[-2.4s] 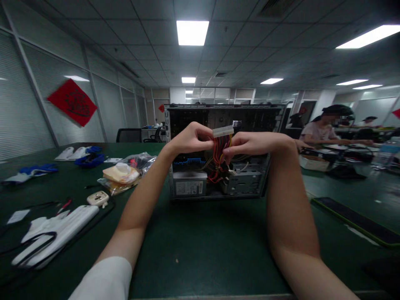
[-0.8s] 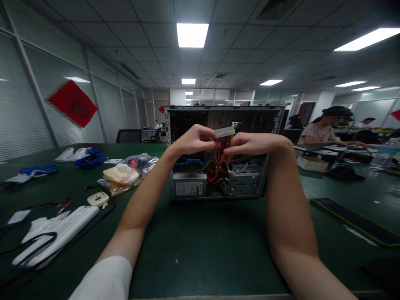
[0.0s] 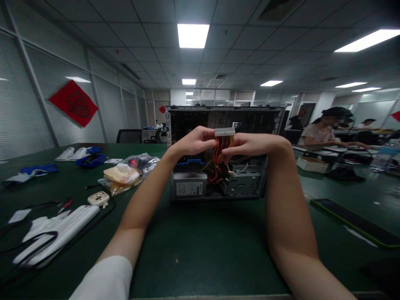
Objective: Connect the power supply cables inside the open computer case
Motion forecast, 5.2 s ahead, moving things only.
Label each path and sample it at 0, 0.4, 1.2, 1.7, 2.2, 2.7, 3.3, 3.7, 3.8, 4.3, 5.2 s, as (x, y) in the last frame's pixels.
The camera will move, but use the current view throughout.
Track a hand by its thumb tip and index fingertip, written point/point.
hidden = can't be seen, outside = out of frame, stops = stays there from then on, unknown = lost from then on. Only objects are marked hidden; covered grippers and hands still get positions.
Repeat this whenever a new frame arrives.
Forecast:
white 24-pin power connector with multicolored wire bundle: (223, 138) (223, 140) (223, 138) (222, 137) (219, 130) stops
left hand: (222, 149)/(222, 151) (222, 152)/(222, 150) (224, 150)/(224, 149) (223, 149)/(223, 147) (218, 141)/(224, 137) (216, 141)/(223, 138) (219, 142)/(224, 140) (221, 142)/(224, 137) (222, 142)/(224, 137) (218, 142)/(222, 139) (217, 142)/(224, 127)
right hand: (221, 157)/(220, 166) (221, 157)/(222, 166) (223, 155)/(224, 164) (221, 150)/(225, 158) (219, 142)/(225, 150) (217, 146)/(222, 153) (220, 142)/(223, 149) (219, 141)/(222, 148) (219, 142)/(222, 149) (217, 143)/(220, 150) (217, 142)/(220, 152)

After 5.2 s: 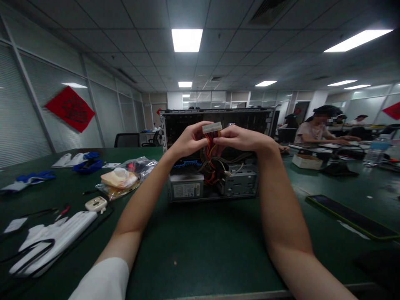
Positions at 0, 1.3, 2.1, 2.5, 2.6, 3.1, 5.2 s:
white 24-pin power connector with multicolored wire bundle: (212, 134) (209, 130) (205, 132) (187, 150) (186, 150) (184, 152) hidden
left hand: (212, 144)/(217, 129) (211, 139)/(214, 131) (203, 143)/(212, 127) (173, 145)/(183, 117) (161, 148)/(171, 126) (166, 156)/(173, 143) unknown
right hand: (211, 144)/(214, 153) (204, 138)/(211, 149) (204, 148)/(204, 151) (189, 155)/(194, 159) (187, 154)/(190, 156) (183, 152)/(186, 152) (201, 143)/(206, 149)

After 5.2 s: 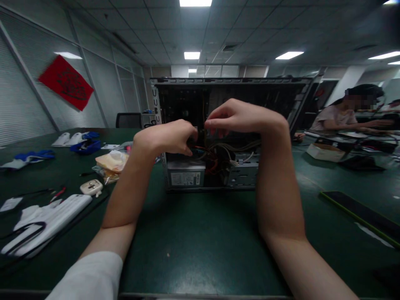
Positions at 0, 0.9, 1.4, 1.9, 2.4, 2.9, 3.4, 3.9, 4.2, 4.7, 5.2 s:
white 24-pin power connector with multicolored wire bundle: hidden (213, 159) (214, 126) (219, 126) (217, 124) (207, 107) (182, 133) (182, 135) (183, 135) (183, 135) hidden
right hand: (204, 127)/(209, 135) (201, 135)/(195, 141) (220, 152)/(221, 156) (220, 148)/(219, 156) (213, 143)/(215, 151) (201, 131)/(202, 133) (185, 136)/(188, 139) (184, 136)/(186, 138) stops

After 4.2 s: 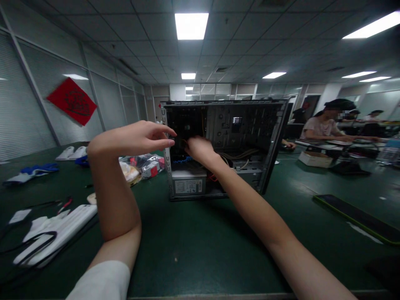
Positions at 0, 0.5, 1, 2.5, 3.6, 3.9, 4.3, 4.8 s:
white 24-pin power connector with multicolored wire bundle: (185, 146) (185, 146) hidden hidden (206, 154) (215, 150) (211, 145) (209, 146)
left hand: (176, 145)/(176, 138) (175, 143)/(176, 138) (180, 141)/(184, 137) (195, 140)/(198, 140) (198, 155)/(199, 155) (214, 148)/(214, 146) (214, 151)/(211, 141) (210, 147)/(207, 144)
right hand: (187, 147)/(189, 148) (187, 147)/(190, 148) (185, 147)/(187, 148) (183, 144)/(183, 144) (206, 134)/(217, 142) (217, 119)/(201, 139) (219, 117)/(195, 132) (206, 155)/(206, 153)

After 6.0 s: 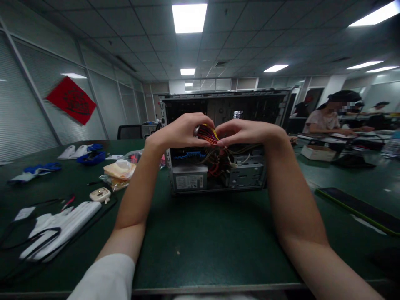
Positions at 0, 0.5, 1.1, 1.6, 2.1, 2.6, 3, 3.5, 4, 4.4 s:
white 24-pin power connector with multicolored wire bundle: (207, 134) (208, 145) (201, 129) (185, 143) (185, 142) (185, 142) (186, 141) (185, 142) hidden hidden
left hand: (211, 144)/(214, 132) (212, 156)/(222, 145) (203, 137)/(212, 122) (163, 92)/(168, 103) (172, 95)/(173, 107) (179, 100)/(177, 114) (163, 119)/(158, 121) (166, 136)/(162, 135) (169, 133)/(159, 136) (170, 132)/(160, 136)
right hand: (217, 149)/(213, 149) (218, 159)/(223, 163) (204, 146)/(206, 151) (186, 146)/(189, 146) (184, 144)/(188, 143) (184, 143)/(188, 142) (185, 142)/(190, 141) (185, 142)/(189, 142) (180, 140)/(184, 141) (182, 140)/(184, 141)

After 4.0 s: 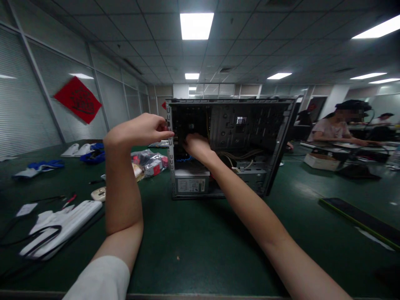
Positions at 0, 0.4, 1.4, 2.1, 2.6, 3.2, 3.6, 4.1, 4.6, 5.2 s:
white 24-pin power connector with multicolored wire bundle: hidden hidden hidden (214, 158) (220, 159) (218, 162) (221, 149) (230, 135) (232, 132) (237, 135)
left hand: (174, 136)/(164, 138) (175, 134)/(164, 138) (194, 151)/(195, 154) (198, 159)/(200, 160) (221, 156)/(215, 150) (235, 150)/(220, 162) (230, 144)/(232, 145) (224, 149)/(245, 121) (224, 142)/(244, 121) (228, 148)/(253, 121)
right hand: (184, 142)/(187, 143) (185, 142)/(187, 143) (194, 126)/(198, 135) (202, 142)/(211, 152) (215, 127)/(215, 138) (222, 139)/(205, 149) (224, 156)/(214, 142) (230, 149)/(226, 141) (233, 144)/(224, 135) (239, 145)/(231, 137)

